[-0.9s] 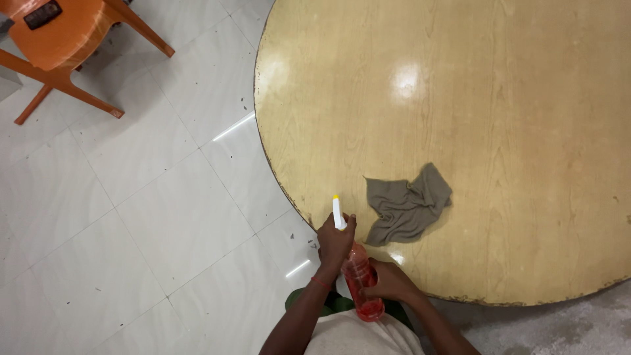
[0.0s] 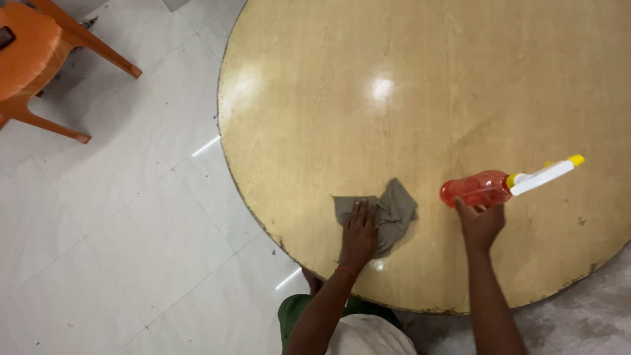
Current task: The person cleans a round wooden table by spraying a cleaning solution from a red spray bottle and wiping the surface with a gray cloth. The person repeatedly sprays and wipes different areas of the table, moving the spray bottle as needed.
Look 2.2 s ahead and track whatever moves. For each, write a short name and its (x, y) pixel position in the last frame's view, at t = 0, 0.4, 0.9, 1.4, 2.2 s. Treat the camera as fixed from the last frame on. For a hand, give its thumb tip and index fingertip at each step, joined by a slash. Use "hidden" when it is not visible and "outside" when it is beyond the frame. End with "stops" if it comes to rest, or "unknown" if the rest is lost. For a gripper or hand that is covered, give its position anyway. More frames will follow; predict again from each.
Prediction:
gray cloth: (378, 218) (375, 216) (305, 193) (341, 204) (326, 202)
left hand: (376, 225)/(374, 205) (376, 222)/(372, 202) (304, 197)/(296, 179) (340, 210)/(336, 193) (326, 207)/(323, 190)
right hand: (455, 201)/(485, 192) (383, 215)/(382, 202) (314, 187)/(308, 175) (351, 203)/(346, 192) (338, 201)/(332, 188)

